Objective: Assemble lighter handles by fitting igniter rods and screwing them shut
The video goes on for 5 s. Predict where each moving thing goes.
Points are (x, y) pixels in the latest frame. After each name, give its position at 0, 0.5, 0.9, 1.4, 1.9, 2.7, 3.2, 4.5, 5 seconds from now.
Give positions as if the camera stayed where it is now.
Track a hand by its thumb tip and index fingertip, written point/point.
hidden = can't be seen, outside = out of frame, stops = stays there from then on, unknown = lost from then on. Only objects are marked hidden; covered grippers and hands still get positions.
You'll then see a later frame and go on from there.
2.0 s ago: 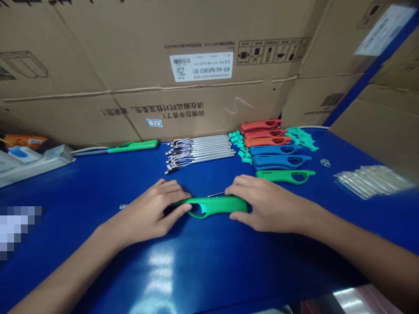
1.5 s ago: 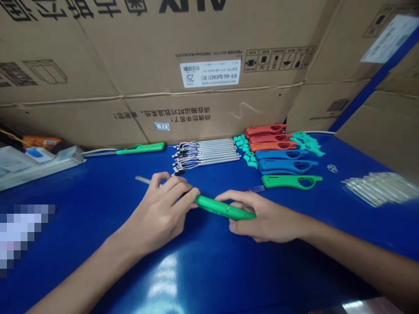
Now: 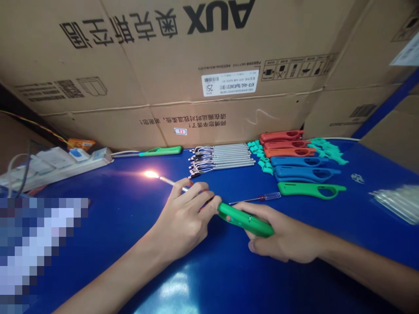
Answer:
green utility lighter with metal nozzle: (228, 211) (227, 211) (227, 211) (219, 199) (212, 192) (215, 203) (220, 211) (225, 220) (226, 221)
left hand: (210, 202)/(222, 201) (209, 201)/(222, 201) (211, 201)/(222, 201) (209, 197)/(212, 195) (203, 192)/(205, 190) (217, 210)/(212, 206) (224, 216)/(219, 213) (229, 230)/(238, 215) (229, 230)/(236, 215)
right hand: (246, 251)/(223, 215) (250, 250)/(225, 221) (250, 251)/(223, 218) (246, 212)/(242, 201) (255, 204)/(251, 189) (251, 210)/(251, 208) (245, 218)/(247, 224) (267, 170)/(266, 169) (268, 173)/(266, 171)

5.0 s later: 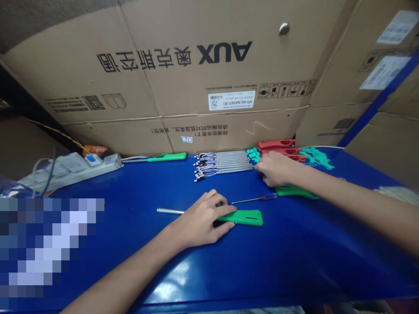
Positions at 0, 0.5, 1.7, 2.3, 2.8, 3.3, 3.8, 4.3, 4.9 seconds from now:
green utility lighter with metal nozzle: (230, 217) (231, 216) (217, 214) (239, 207) (246, 202) (248, 200) (248, 200) (259, 220) (256, 219)
teal plastic nozzle collar: hidden hidden (208, 180) (177, 159) (185, 165) (196, 170) (199, 173) (223, 193) (223, 194)
left hand: (234, 224)/(239, 212) (235, 224)/(239, 213) (207, 185)/(207, 183) (183, 164)/(173, 166) (190, 165)/(187, 163) (199, 170)/(197, 165) (202, 174)/(199, 164) (223, 193)/(218, 173) (228, 199)/(227, 191)

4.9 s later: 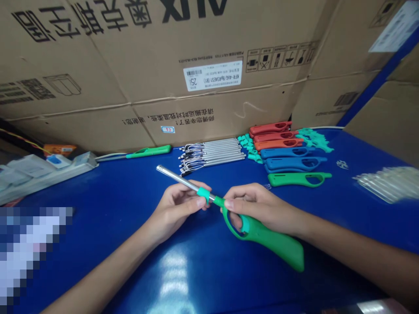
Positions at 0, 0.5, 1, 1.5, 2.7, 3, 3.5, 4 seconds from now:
teal plastic nozzle collar: (204, 195) (204, 199) (207, 200) (213, 201) (216, 207) (215, 209) stops
left hand: (208, 201)/(210, 190) (207, 204)/(210, 198) (202, 199)/(211, 198) (208, 199)/(209, 200) (216, 209)/(211, 203) (220, 208)/(210, 206) (221, 212)/(214, 205) (218, 212)/(217, 206)
right hand: (218, 209)/(225, 216) (221, 202)/(223, 223) (221, 202)/(224, 223) (221, 200)/(230, 224) (218, 210)/(234, 228) (216, 214)/(227, 229) (217, 211)/(227, 230) (226, 206)/(223, 229)

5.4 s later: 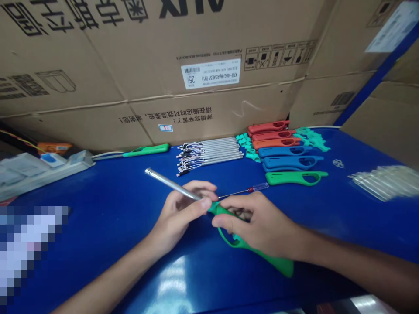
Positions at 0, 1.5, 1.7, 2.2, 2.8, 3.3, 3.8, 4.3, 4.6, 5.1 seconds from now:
left hand: (212, 200)/(215, 197) (223, 199)/(215, 216) (224, 199)/(214, 219) (220, 198)/(211, 221) (225, 202)/(210, 223) (224, 203)/(219, 223) (209, 192)/(202, 217) (212, 209)/(212, 202) (213, 206)/(215, 202) (213, 211)/(222, 208)
right hand: (212, 219)/(226, 230) (218, 218)/(220, 219) (219, 221)/(223, 224) (213, 221)/(230, 233) (213, 226)/(231, 238) (212, 227)/(224, 238) (213, 209)/(220, 227) (214, 216)/(227, 237) (211, 216)/(232, 236) (221, 209)/(222, 232)

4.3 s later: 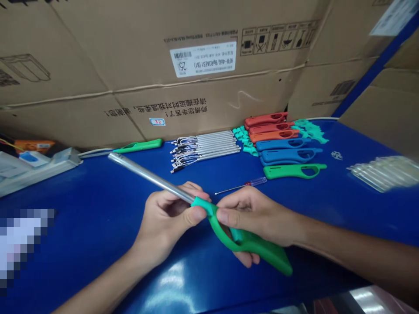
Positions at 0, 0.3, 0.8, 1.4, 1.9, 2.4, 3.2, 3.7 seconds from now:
green utility lighter with metal nozzle: (227, 227) (225, 227) (225, 231) (212, 210) (207, 194) (196, 184) (203, 190) (203, 186)
teal plastic nozzle collar: (204, 207) (203, 205) (202, 208) (193, 191) (187, 178) (174, 169) (186, 178) (187, 173)
left hand: (207, 209)/(207, 200) (207, 206)/(210, 200) (208, 211)/(217, 207) (200, 193)/(201, 182) (197, 181)/(201, 185) (186, 171)/(190, 176) (196, 184)/(203, 181) (201, 191)/(209, 178)
right hand: (208, 216)/(223, 237) (205, 218)/(229, 237) (216, 210)/(219, 233) (206, 223)/(209, 219) (209, 215)/(217, 216) (212, 201)/(211, 192) (212, 219)/(212, 208) (213, 214)/(212, 203)

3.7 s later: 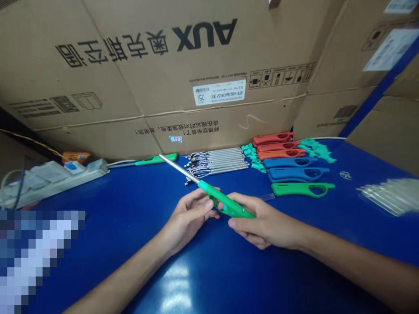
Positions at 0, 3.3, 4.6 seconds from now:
green utility lighter with metal nozzle: (217, 198) (217, 234) (216, 234)
small metal screw: hidden (318, 166) (242, 222)
left hand: (216, 202)/(222, 191) (227, 243)/(227, 230) (229, 242)/(231, 232)
right hand: (226, 224)/(224, 214) (319, 165)/(321, 170) (251, 221)/(241, 229)

